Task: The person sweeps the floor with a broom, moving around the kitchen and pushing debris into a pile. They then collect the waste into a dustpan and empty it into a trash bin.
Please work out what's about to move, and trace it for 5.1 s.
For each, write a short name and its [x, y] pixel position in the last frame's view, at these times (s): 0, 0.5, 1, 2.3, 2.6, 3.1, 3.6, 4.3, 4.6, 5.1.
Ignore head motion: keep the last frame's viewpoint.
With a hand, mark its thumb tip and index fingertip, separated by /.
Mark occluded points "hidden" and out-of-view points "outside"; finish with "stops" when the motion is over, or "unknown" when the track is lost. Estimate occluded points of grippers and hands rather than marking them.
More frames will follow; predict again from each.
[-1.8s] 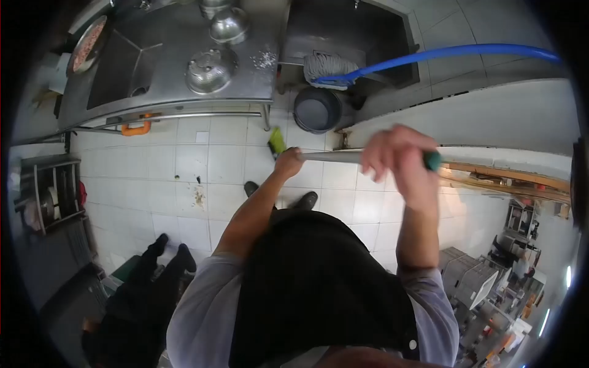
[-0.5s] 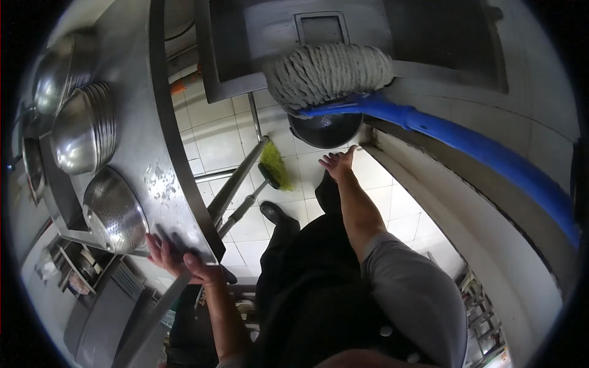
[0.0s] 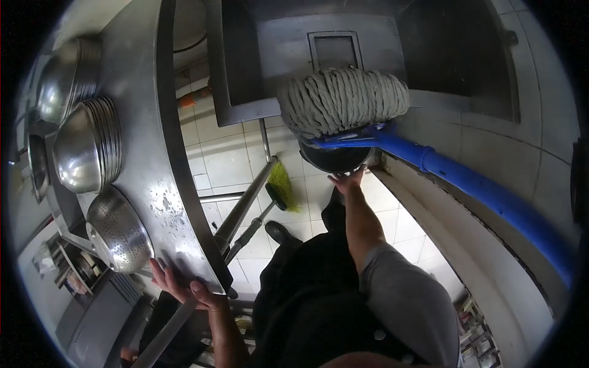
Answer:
broom with gray handle and green bristles: [228, 258] [229, 253] [188, 307] [159, 286] [158, 287] [165, 292] [160, 296] [166, 317] [163, 316] hidden
dark gray plastic bucket: [335, 153] [335, 155] [334, 151] hidden hidden hidden [471, 1] [386, 32] [383, 26] [391, 28]
left hand: [191, 282]/[164, 263] [190, 283]/[162, 262] [193, 285]/[167, 264] [198, 307]/[158, 286] [197, 302]/[154, 286] [196, 290]/[153, 277] [190, 285]/[147, 273] [190, 286]/[149, 267] [188, 285]/[147, 266] [237, 328]/[201, 322]
right hand: [367, 164]/[348, 162] [373, 160]/[351, 147] [363, 154]/[356, 160] unknown

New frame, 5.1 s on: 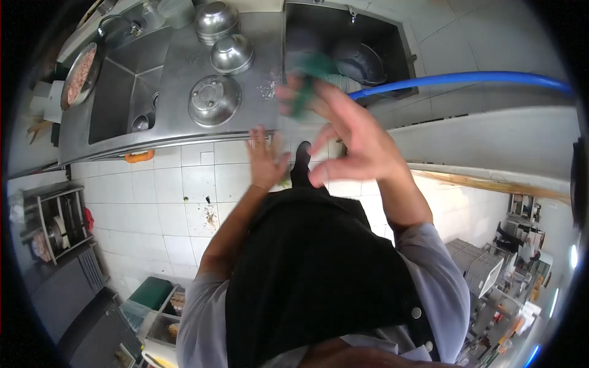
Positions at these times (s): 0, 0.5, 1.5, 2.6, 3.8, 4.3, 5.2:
broom with gray handle and green bristles: [290, 129] [368, 202] [287, 265] [178, 217] [154, 250] [216, 274] [204, 294]
left hand: [287, 153]/[276, 132] [375, 180]/[368, 178] [289, 213]/[283, 213] [196, 196]/[191, 192] [172, 215]/[170, 217] [241, 226]/[240, 227] [224, 255]/[222, 256]
right hand: [311, 151]/[297, 97] [383, 325]/[397, 300] [301, 360]/[314, 344] [171, 262]/[173, 259] [142, 319]/[156, 306] outside outside/[220, 364]

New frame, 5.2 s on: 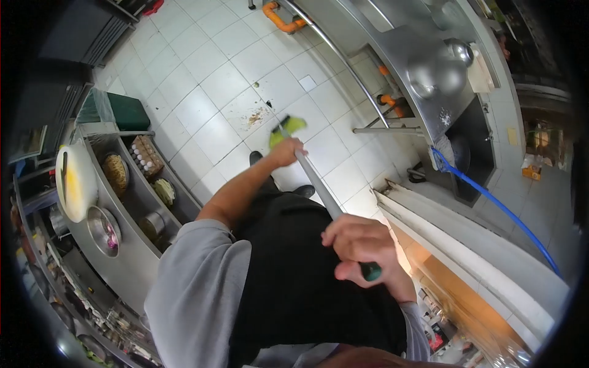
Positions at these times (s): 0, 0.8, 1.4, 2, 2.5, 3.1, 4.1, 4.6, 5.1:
broom with gray handle and green bristles: [305, 163] [272, 67] [298, 57] [256, 38] [253, 40] [225, 143] [149, 63] [161, 107] [115, 73]
left hand: [305, 155]/[299, 154] [285, 78]/[278, 81] [299, 101]/[293, 99] [257, 55]/[258, 62] [256, 59]/[257, 69] [247, 157]/[250, 167] [180, 76]/[182, 82] [195, 135]/[195, 141] [146, 79]/[145, 83]
right hand: [332, 282]/[351, 262] [284, 38]/[322, 72] outside outside outside [177, 52]/[193, 57] [97, 3]/[120, 2] [118, 43]/[122, 46] unknown

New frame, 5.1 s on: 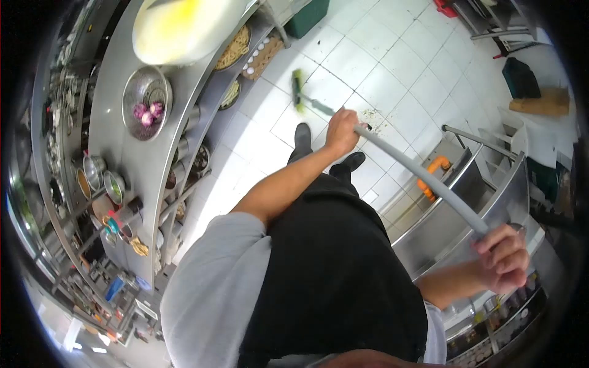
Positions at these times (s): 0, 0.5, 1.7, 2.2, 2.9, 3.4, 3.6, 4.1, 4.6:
broom with gray handle and green bristles: [377, 141] [349, 100] [388, 124] [374, 165] [318, 185] [353, 129] [377, 121] [421, 124] [454, 181]
left hand: [362, 124]/[357, 122] [334, 89]/[328, 89] [378, 110]/[369, 112] [358, 135]/[348, 137] [305, 184]/[287, 178] [342, 123]/[328, 109] [373, 114]/[361, 100] [411, 106]/[400, 107] [428, 142]/[419, 144]
right hand: [521, 277]/[493, 264] [461, 177]/[431, 184] [466, 297]/[445, 261] [446, 331]/[435, 295] [371, 177]/[365, 184] [443, 177]/[430, 186] [471, 219]/[451, 225] [517, 287]/[490, 266] [514, 292]/[501, 278]

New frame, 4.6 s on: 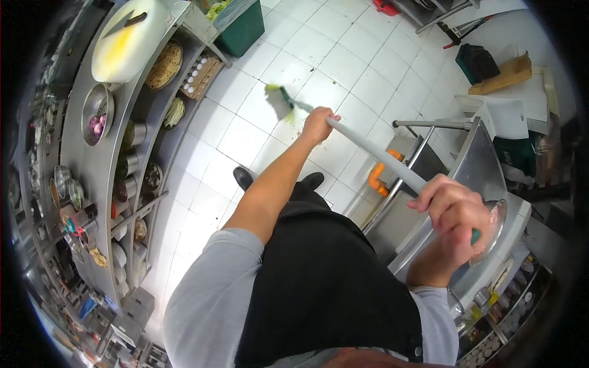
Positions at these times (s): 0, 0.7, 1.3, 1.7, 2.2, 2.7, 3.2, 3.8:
broom with gray handle and green bristles: [345, 131] [368, 164] [367, 142] [358, 147] [323, 301] [373, 204] [400, 237] [410, 275]
left hand: [339, 116]/[330, 121] [353, 144]/[345, 148] [352, 144]/[341, 141] [349, 135]/[337, 132] [307, 276]/[311, 271] [346, 176]/[348, 173] [366, 219]/[367, 216] [371, 257]/[372, 255]
right hand: [472, 243]/[443, 233] [441, 290]/[455, 261] [499, 338]/[500, 297] [388, 364]/[404, 334] outside [397, 329]/[374, 329] [440, 325]/[419, 321] outside/[440, 362]

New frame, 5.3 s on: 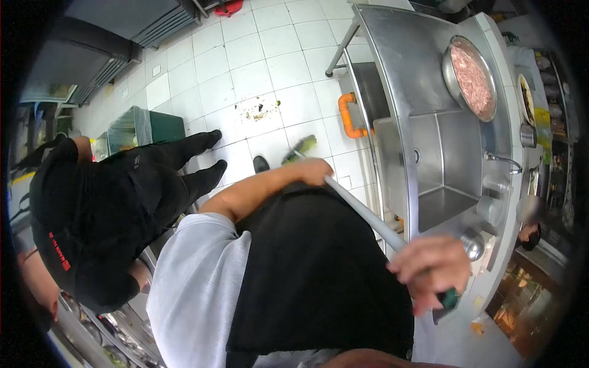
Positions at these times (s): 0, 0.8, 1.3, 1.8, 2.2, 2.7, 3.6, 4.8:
broom with gray handle and green bristles: [341, 190] [285, 69] outside outside outside [98, 3] [49, 70] [43, 179]
left hand: [324, 184]/[325, 179] [307, 103]/[302, 101] [243, 51]/[241, 55] [209, 119]/[209, 130] [243, 94]/[247, 101] [152, 77]/[157, 81] [122, 96]/[126, 93] [59, 185]/[61, 186]

